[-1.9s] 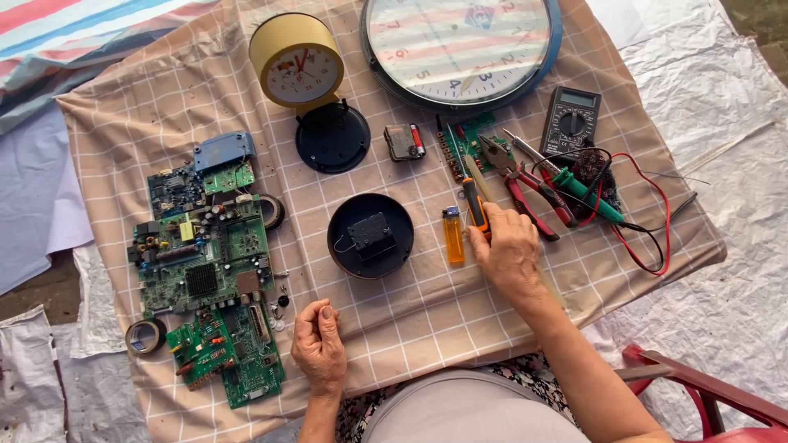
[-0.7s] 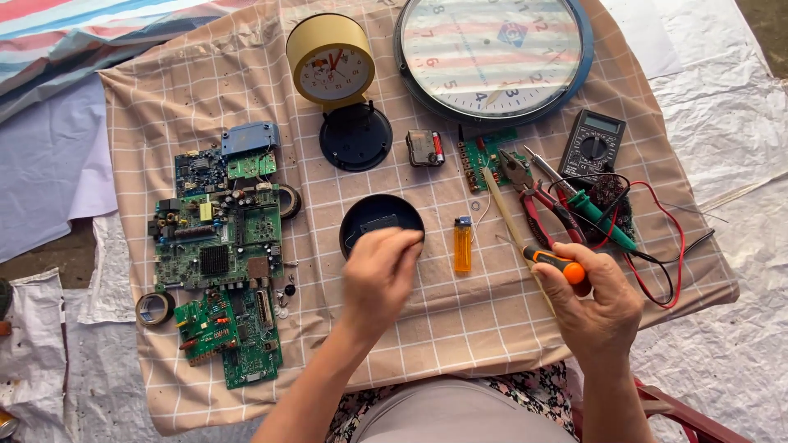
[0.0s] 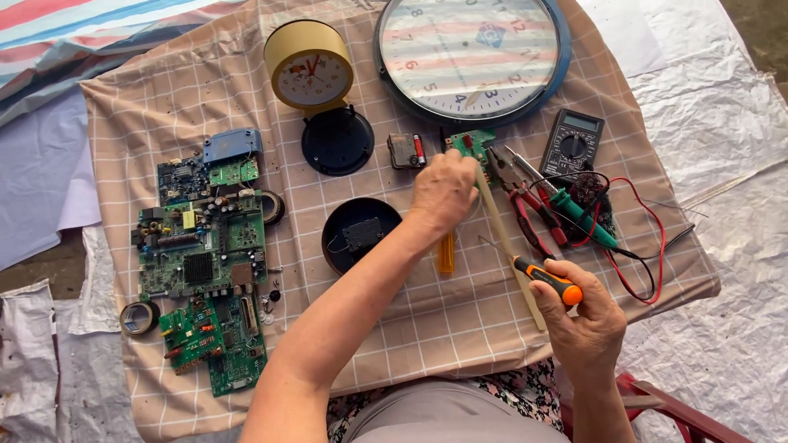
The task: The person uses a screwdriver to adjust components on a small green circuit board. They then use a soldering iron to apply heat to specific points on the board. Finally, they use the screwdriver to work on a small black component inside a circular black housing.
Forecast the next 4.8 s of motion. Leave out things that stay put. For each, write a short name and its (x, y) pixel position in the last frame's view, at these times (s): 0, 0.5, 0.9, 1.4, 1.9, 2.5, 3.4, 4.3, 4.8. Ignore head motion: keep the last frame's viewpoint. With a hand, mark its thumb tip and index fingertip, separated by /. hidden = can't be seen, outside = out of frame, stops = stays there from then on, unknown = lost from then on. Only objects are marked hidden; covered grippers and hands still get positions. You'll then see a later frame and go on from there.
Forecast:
orange and black screwdriver: (534, 272) (543, 274) (546, 254) (462, 232) (460, 239) (478, 226) (512, 256) (423, 326) (402, 323)
small notched green circuit board: (470, 150) (458, 129) (314, 194) (319, 313) (328, 310) (345, 273) (338, 274) stops
round black clock housing: (362, 235) (362, 235) (362, 235) (362, 235) (367, 223) (354, 202) stops
left hand: (465, 178)/(461, 180) (463, 186)/(470, 162) (336, 250)/(307, 231) (300, 351)/(290, 328) (316, 347)/(318, 299) (331, 303)/(332, 268) (313, 295)/(320, 260) (316, 288)/(326, 260) (315, 288)/(331, 263)
right hand: (534, 291)/(554, 265) (544, 292)/(561, 269) (549, 280)/(571, 255) (464, 257)/(479, 224) (398, 266)/(398, 247) (490, 246)/(501, 226) (532, 272)/(553, 250) (425, 347)/(428, 312) (404, 348)/(403, 311)

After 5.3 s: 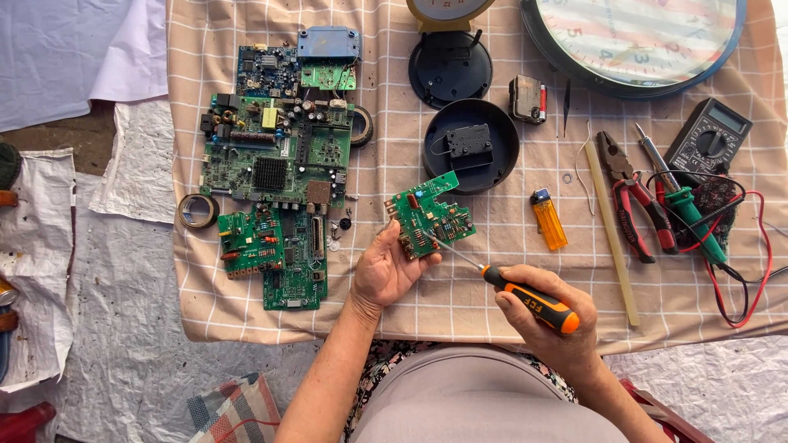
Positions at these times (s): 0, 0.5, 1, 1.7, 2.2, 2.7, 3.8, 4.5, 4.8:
orange and black screwdriver: (507, 283) (517, 283) (517, 281) (541, 283) (550, 289) (545, 288) (542, 290) (507, 295) (508, 293)
right hand: (499, 305)/(508, 272) (512, 304)/(521, 273) (511, 303)/(524, 273) (532, 301)/(547, 274) (541, 305)/(559, 278) (537, 304)/(552, 276) (533, 305)/(546, 280) (498, 318)/(508, 284) (502, 317)/(513, 282)

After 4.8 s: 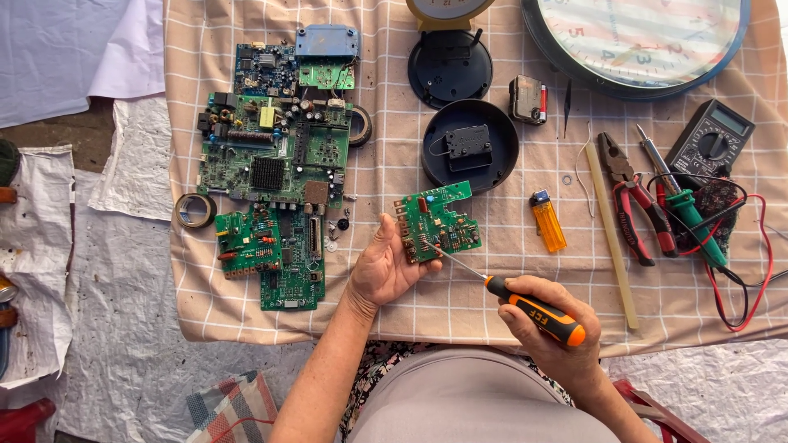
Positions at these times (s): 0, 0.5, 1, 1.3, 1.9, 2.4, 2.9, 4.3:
orange and black screwdriver: (508, 294) (505, 296) (503, 294) (502, 291) (508, 291) (570, 284) (560, 280) (550, 270)
small notched green circuit board: (437, 224) (438, 224) (437, 224) (437, 225) (437, 224) (451, 217) stops
left hand: (384, 215)/(428, 206) (383, 215)/(428, 205) (383, 214)/(428, 205) (385, 215)/(428, 206) (383, 214)/(429, 206) (391, 205)/(442, 199) stops
right hand: (502, 318)/(513, 284) (500, 323)/(510, 286) (498, 318)/(508, 282) (497, 316)/(507, 280) (503, 315)/(514, 282) (571, 304)/(587, 275) (558, 305)/(570, 273) (544, 295)/(560, 263)

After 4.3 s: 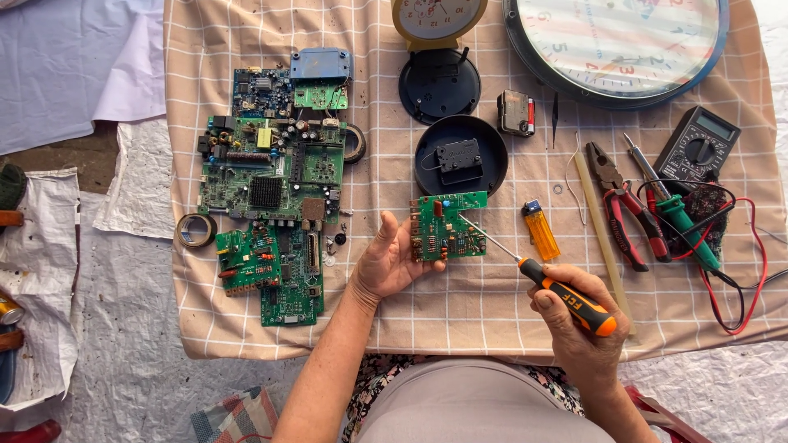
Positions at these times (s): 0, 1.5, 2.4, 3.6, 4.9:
orange and black screwdriver: (542, 278) (530, 281) (557, 289) (558, 301) (580, 223)
right hand: (537, 303)/(552, 272) (526, 308)/(542, 273) (557, 305)/(568, 279) (563, 319)/(569, 290) (620, 259)/(628, 237)

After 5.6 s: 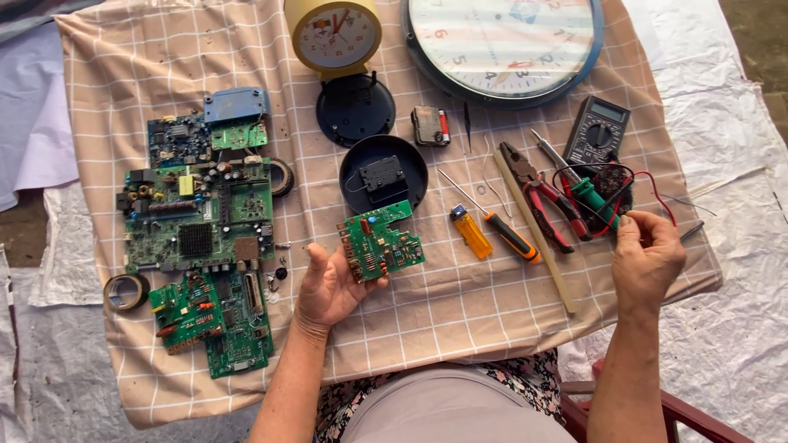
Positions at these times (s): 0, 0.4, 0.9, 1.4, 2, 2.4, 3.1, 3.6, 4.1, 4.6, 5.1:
green-handled soldering iron: (586, 192) (586, 192) (586, 192) (586, 192) (586, 192) (586, 192) (586, 192) (580, 193) (595, 204) (559, 211) (577, 227)
red multimeter probe lead: (654, 191) (654, 191) (654, 191) (654, 191) (654, 191) (654, 191) (654, 191) (654, 191) (616, 241) (612, 214) (598, 198)
right hand: (627, 220)/(630, 217) (598, 226)/(598, 218) (611, 239)/(615, 232) (703, 253)/(706, 251) (734, 243)/(724, 247) (682, 210)/(666, 219) (702, 215)/(705, 210) (614, 245)/(619, 218) (673, 240)/(664, 229) (620, 232)/(622, 223) (604, 269)/(623, 247)

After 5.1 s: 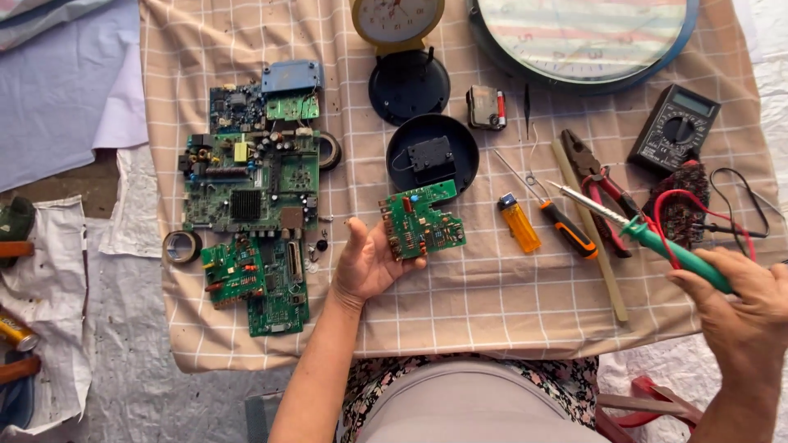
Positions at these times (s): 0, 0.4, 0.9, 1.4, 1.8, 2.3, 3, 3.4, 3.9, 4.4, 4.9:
green-handled soldering iron: (643, 231) (650, 225) (606, 224) (610, 225) (603, 226) (691, 230) (575, 263) (563, 228) (551, 214) (552, 238) (529, 251)
red multimeter probe lead: (671, 203) (673, 233) (687, 226) (708, 207) (751, 166) stops
left hand: (352, 221)/(412, 204) (351, 213)/(413, 196) (345, 207)/(412, 196) (354, 209)/(418, 195) (353, 211)/(415, 196) (349, 210)/(412, 195) (347, 209)/(414, 195) (343, 210)/(410, 197) (344, 206)/(407, 195) (352, 214)/(414, 198) (354, 204)/(415, 193)
right hand: (667, 280)/(694, 259) (697, 264)/(713, 248) (615, 241)/(634, 233) (759, 196)/(760, 191) (639, 272)/(658, 249) (749, 307)/outside (641, 287)/(666, 262) (610, 257)/(606, 250) (609, 199)/(598, 206) (602, 218)/(587, 205) (558, 275)/(560, 250)

